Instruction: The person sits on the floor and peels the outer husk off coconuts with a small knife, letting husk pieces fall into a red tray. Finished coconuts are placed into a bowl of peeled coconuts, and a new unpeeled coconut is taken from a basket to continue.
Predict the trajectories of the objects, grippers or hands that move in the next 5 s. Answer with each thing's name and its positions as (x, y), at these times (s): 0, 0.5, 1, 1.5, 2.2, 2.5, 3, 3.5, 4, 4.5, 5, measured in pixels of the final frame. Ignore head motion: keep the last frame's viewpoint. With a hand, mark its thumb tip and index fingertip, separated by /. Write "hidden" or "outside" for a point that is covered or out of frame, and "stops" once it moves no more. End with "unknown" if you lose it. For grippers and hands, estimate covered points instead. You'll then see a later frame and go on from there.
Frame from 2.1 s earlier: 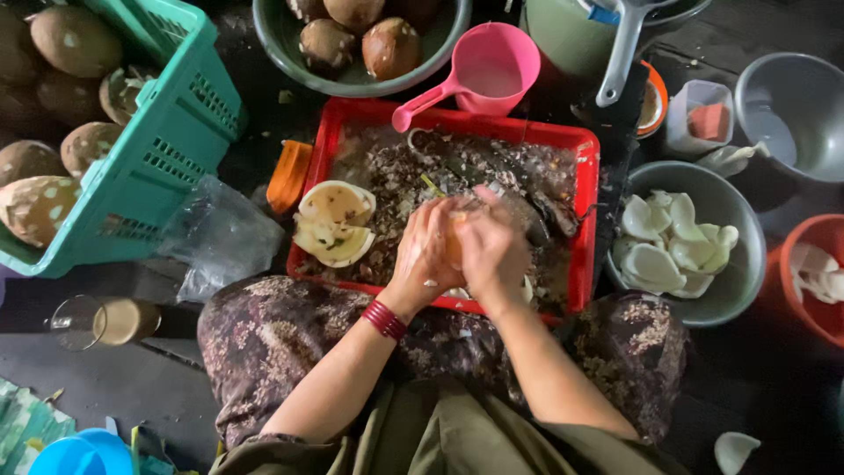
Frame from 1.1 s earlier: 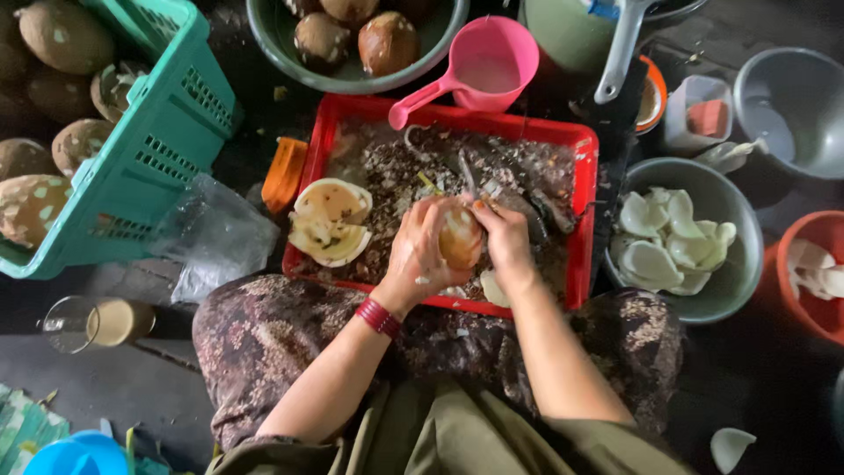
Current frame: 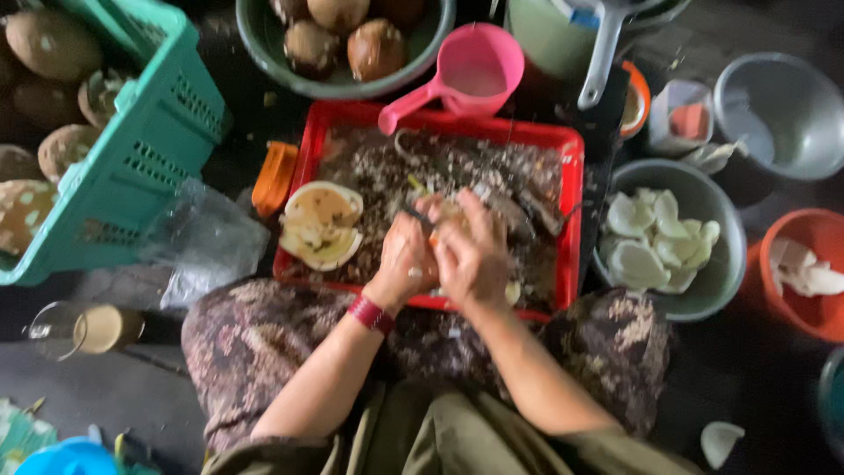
coconut being peeled: (438, 231) (446, 241) (451, 237) (446, 235) (442, 234) (441, 235) (446, 236) (446, 235) (450, 235) (445, 233) (454, 237)
small peeling knife: (417, 218) (453, 183) (475, 187) (462, 186) hidden hidden hidden hidden hidden hidden (470, 191)
left hand: (459, 248)/(443, 195) (455, 273)/(443, 202) (445, 265)/(449, 201) (456, 258)/(443, 205) (457, 262)/(442, 201) (462, 251)/(443, 199) (460, 261)/(446, 203) (462, 259)/(447, 200) (457, 259)/(449, 200) (461, 250)/(449, 198) (457, 272)/(456, 207)
right hand: (451, 220)/(453, 206) (460, 209)/(454, 205) (480, 200)/(470, 201) (458, 212)/(453, 205) (464, 215)/(458, 205) (458, 219)/(456, 209) (465, 219)/(465, 218) (467, 215)/(468, 206) (481, 210)/(474, 211) (465, 214)/(463, 199) (481, 209)/(470, 205)

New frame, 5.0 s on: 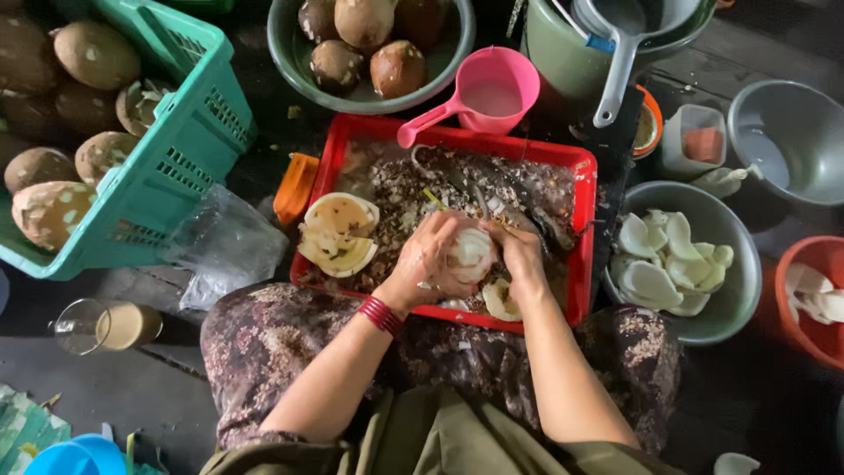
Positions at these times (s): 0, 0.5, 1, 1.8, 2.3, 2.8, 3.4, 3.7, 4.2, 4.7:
small peeling knife: (483, 207) (471, 204) (476, 205) (470, 200) (443, 220) (448, 219) (468, 198) stops
left hand: (469, 286)/(470, 222) (469, 282)/(428, 219) (462, 284)/(445, 212) (464, 285)/(456, 217) (461, 274)/(460, 215) (473, 265)/(452, 209) (465, 286)/(457, 219) (465, 283)/(454, 213) (464, 282)/(464, 221) (469, 281)/(460, 217)
right hand: (494, 225)/(482, 221) (487, 226)/(473, 223) (477, 234)/(466, 228) (474, 229)/(465, 225) (472, 233)/(471, 223) (476, 236)/(472, 228) (475, 221)/(460, 224) (474, 229)/(468, 230) (482, 226)/(469, 228) (476, 224)/(466, 232)

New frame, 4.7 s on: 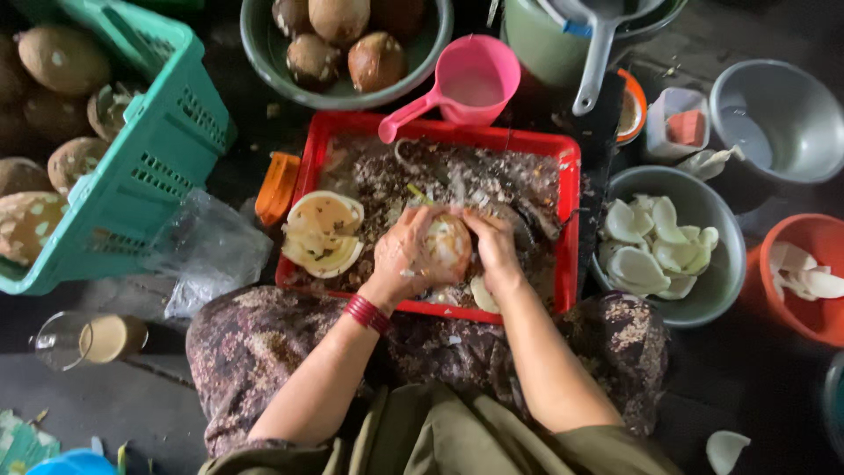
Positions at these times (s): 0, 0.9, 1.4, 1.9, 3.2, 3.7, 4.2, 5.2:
small peeling knife: (459, 189) hidden hidden hidden (429, 232) (453, 193) hidden hidden
left hand: (457, 273)/(446, 209) (455, 279)/(445, 211) (455, 264)/(445, 205) (460, 270)/(457, 208) (453, 257)/(439, 207) (463, 280)/(445, 214) (449, 280)/(445, 209) (458, 264)/(435, 206)
right hand: (463, 215)/(453, 224) (465, 213)/(460, 224) (459, 222)/(462, 216) (473, 213)/(469, 214) (455, 235)/(451, 227) (459, 220)/(449, 218) (468, 211)/(457, 216) (461, 222)/(458, 219)

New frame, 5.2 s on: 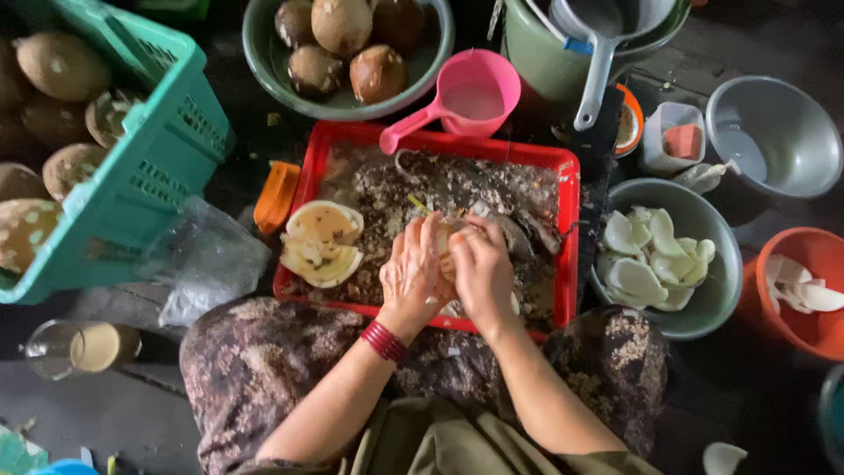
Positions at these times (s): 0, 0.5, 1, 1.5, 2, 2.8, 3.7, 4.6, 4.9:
left hand: (456, 275)/(434, 217) (454, 271)/(437, 218) (457, 262)/(440, 218) (448, 285)/(451, 221) (457, 282)/(441, 225) (448, 273)/(450, 206) (458, 282)/(442, 222) (461, 267)/(443, 220) (454, 283)/(450, 229)
right hand: (460, 232)/(457, 229) (455, 242)/(453, 236) (456, 233)/(454, 232) (467, 230)/(459, 231) (461, 237)/(455, 237) (482, 225)/(468, 221) (465, 226)/(454, 231) (458, 235)/(454, 237) (476, 224)/(462, 221)

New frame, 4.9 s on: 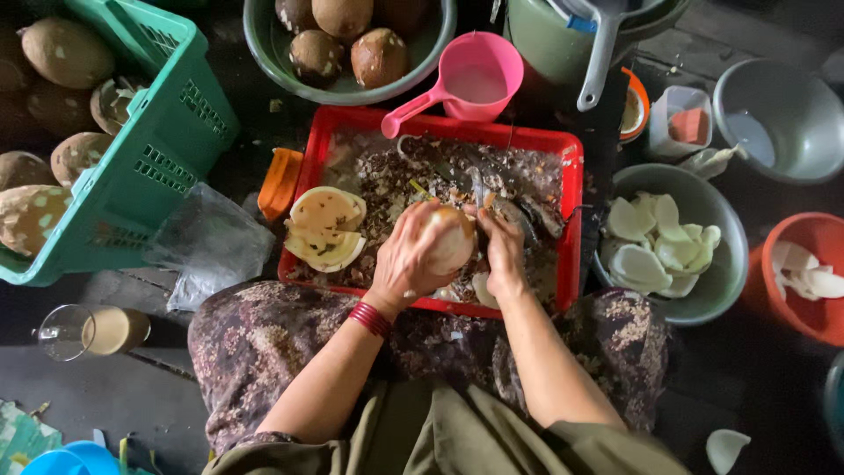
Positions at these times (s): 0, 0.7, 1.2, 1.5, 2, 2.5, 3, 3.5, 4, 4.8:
small peeling knife: (477, 191) (475, 185) (462, 192) (454, 196) (472, 195) hidden hidden hidden (466, 196) (510, 217)
left hand: (457, 269)/(453, 214) (458, 261)/(438, 204) (463, 256)/(444, 202) (462, 259)/(442, 201) (471, 267)/(451, 201) (461, 262)/(449, 208) (454, 251)/(451, 205) (458, 262)/(433, 204) (441, 273)/(407, 184) (451, 263)/(403, 205)
right hand: (478, 211)/(465, 208) (467, 217)/(457, 208) (456, 221)/(456, 217) (454, 208)/(451, 205) (480, 216)/(469, 220) (461, 219)/(460, 222) (464, 222)/(464, 219) (460, 225)/(456, 222) (480, 215)/(469, 212) (522, 220)/(514, 208)

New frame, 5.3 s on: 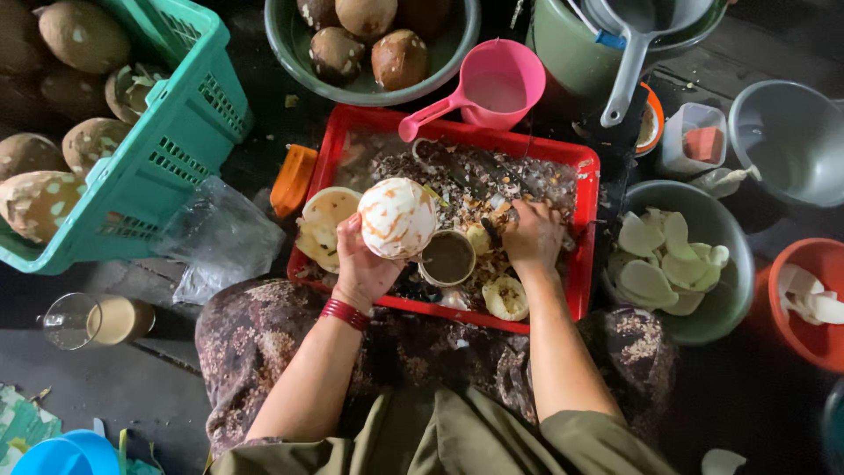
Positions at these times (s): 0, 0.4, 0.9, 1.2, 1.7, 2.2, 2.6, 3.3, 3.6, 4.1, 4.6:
coconut being peeled: (397, 219) (396, 218) (400, 222) (403, 219) (403, 205) (410, 209) (409, 192) (415, 202) (409, 205) (455, 235) (453, 236)
large knife: (483, 203) (483, 203) (493, 198) (536, 182) (457, 205) (432, 224) (429, 219) (430, 224) (474, 195) hidden hidden
left hand: (351, 215)/(389, 196) (350, 204)/(398, 194) (355, 203)/(414, 200) (355, 201)/(405, 195) (362, 180)/(412, 178) (365, 184)/(408, 179) (370, 192)/(417, 183) (403, 223)/(383, 172) (392, 216)/(391, 181) (461, 261)/(448, 205) (403, 238)/(432, 195)
right hand: (518, 220)/(520, 201) (508, 227)/(514, 208) (531, 222)/(541, 207) (523, 229)/(546, 216) (462, 262)/(457, 263) (443, 261)/(448, 266) (443, 254)/(458, 258) (442, 258)/(454, 258) (483, 236)/(501, 216) (487, 247)/(471, 198) (499, 236)/(475, 216)

